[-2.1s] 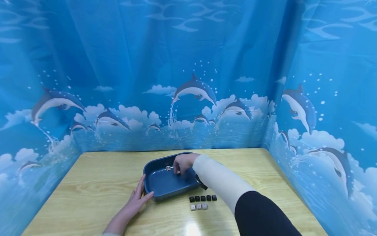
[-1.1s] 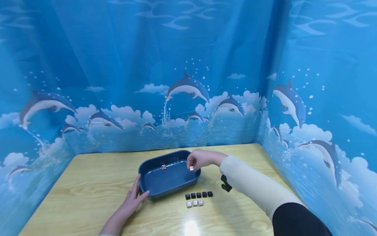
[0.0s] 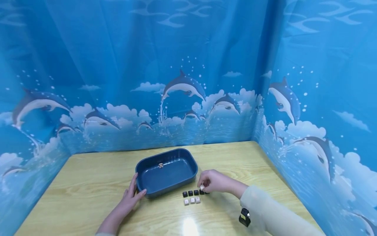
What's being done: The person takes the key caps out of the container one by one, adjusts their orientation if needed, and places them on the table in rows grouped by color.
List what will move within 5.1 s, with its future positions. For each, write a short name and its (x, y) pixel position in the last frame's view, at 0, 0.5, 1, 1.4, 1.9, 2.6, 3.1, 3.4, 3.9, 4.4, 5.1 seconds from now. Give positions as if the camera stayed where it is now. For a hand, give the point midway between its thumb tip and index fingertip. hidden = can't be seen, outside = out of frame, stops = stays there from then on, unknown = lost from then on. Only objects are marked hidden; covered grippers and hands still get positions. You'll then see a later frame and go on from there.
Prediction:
pale pink key cap: (202, 187) (204, 193) (204, 198) stops
right hand: (200, 190) (202, 195) (201, 200) (201, 200) (202, 192) (200, 192) (198, 187) (191, 177) (173, 167) (161, 164) (158, 169)

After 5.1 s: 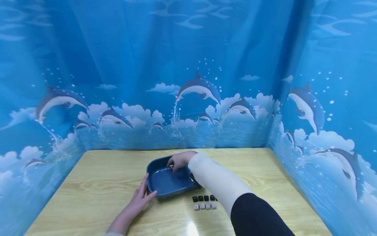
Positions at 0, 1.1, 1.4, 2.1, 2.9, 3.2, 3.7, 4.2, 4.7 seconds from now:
pale pink key cap: (171, 167) (179, 173) (182, 172) (191, 172) (206, 186) (211, 189) (217, 194) (220, 201) (220, 204)
right hand: (168, 171) (179, 176) (181, 175) (189, 173) (205, 189) (209, 192) (217, 196) (220, 203) (220, 206)

